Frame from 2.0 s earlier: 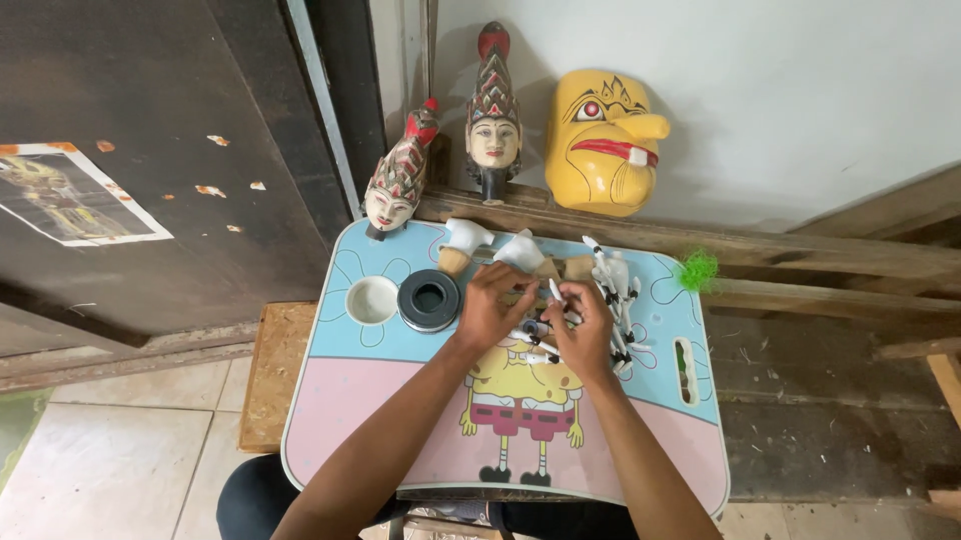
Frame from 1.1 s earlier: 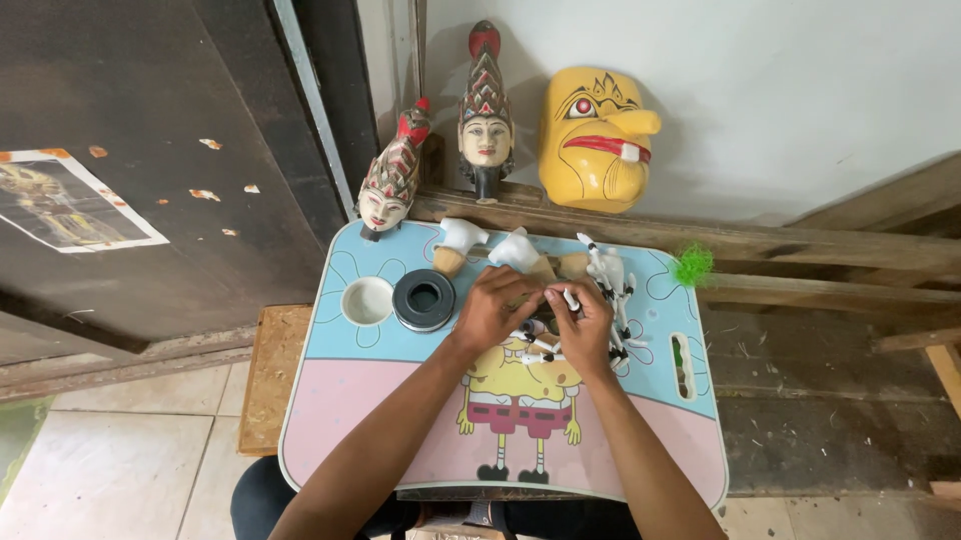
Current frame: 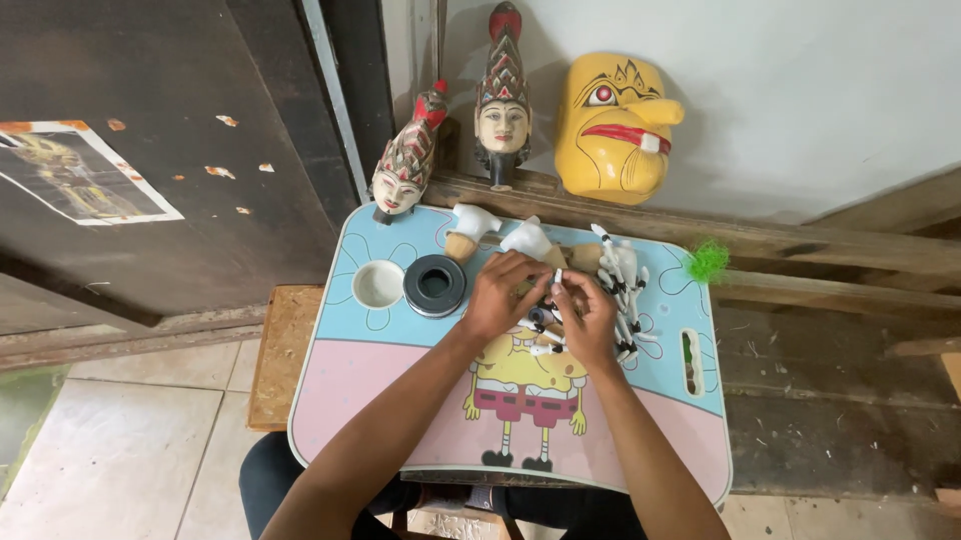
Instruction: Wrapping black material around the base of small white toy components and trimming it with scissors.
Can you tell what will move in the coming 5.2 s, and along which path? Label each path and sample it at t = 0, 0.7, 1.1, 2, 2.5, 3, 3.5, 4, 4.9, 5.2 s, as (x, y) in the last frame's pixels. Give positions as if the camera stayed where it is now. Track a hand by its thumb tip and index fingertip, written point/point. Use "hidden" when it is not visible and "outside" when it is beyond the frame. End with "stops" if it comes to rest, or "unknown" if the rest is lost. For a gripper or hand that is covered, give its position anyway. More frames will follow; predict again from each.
right hand: (557, 287)/(556, 277) (556, 287)/(556, 277) (557, 284)/(560, 271) (560, 281)/(562, 275) (578, 277)/(576, 275) (589, 276)/(588, 273) (581, 277)/(581, 276) (572, 279)/(584, 274) (584, 276)/(591, 268) (577, 281)/(579, 273)

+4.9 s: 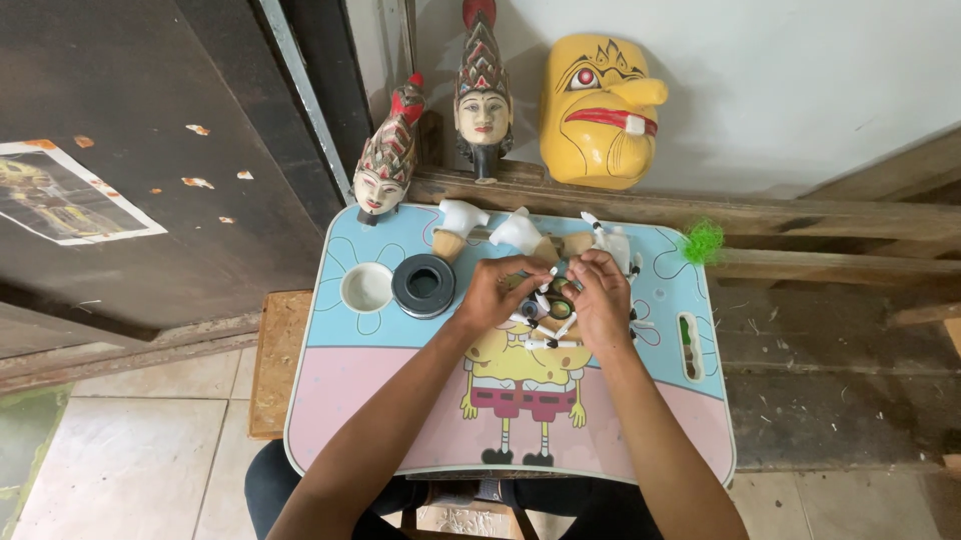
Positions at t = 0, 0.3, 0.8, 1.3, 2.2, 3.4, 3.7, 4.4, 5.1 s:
small white jointed puppet arm with black band: (545, 285) (541, 281) (533, 270) (533, 269) (534, 267) (524, 264) (523, 262) (531, 269) (538, 271)
left hand: (551, 276)/(551, 271) (547, 270)/(546, 267) (532, 253)/(530, 250) (531, 254)/(529, 251) (531, 252)/(528, 250) (522, 246)/(520, 245) (520, 246)/(518, 243) (531, 252)/(528, 248) (536, 251)/(534, 248)
right hand: (575, 266)/(582, 257) (568, 271)/(571, 263) (571, 285)/(563, 280) (610, 281)/(600, 270) (547, 285)/(540, 274) (526, 297)/(531, 296) (528, 299)/(536, 294) (578, 262)/(572, 258) (571, 262)/(566, 262)

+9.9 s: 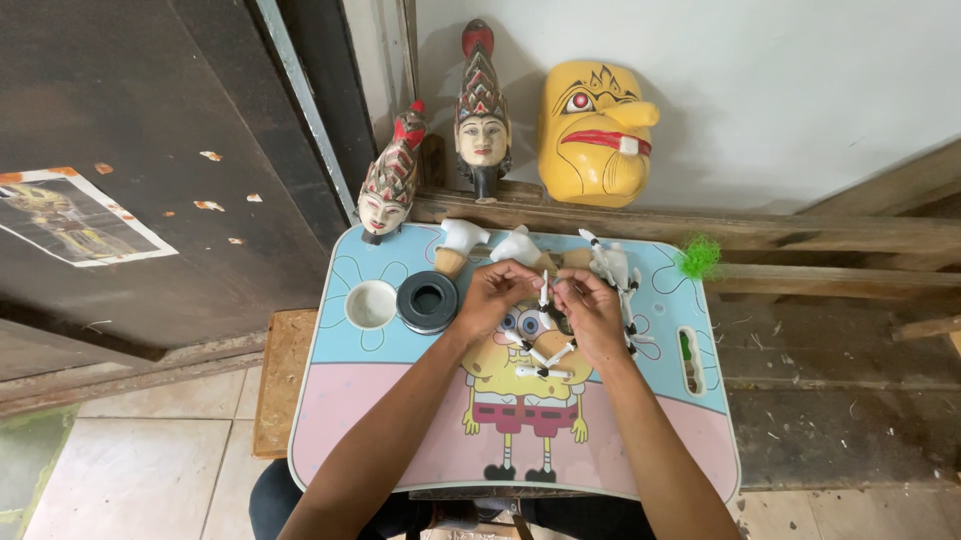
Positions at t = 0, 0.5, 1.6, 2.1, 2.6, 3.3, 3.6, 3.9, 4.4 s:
small white jointed puppet arm with black band: (544, 297) (548, 304) (519, 295) (519, 301) (517, 315) (518, 324) stops
left hand: (545, 282)/(543, 276) (551, 291)/(549, 286) (531, 267)/(527, 269) (540, 279)/(535, 277) (551, 288)/(545, 284) stops
right hand: (561, 284)/(559, 274) (569, 280)/(562, 276) (549, 289)/(545, 288) (582, 275)/(580, 278) (550, 289)/(553, 284) (551, 289)/(549, 283) (550, 291)/(549, 286) (547, 294)/(545, 290) (545, 295)/(543, 292)

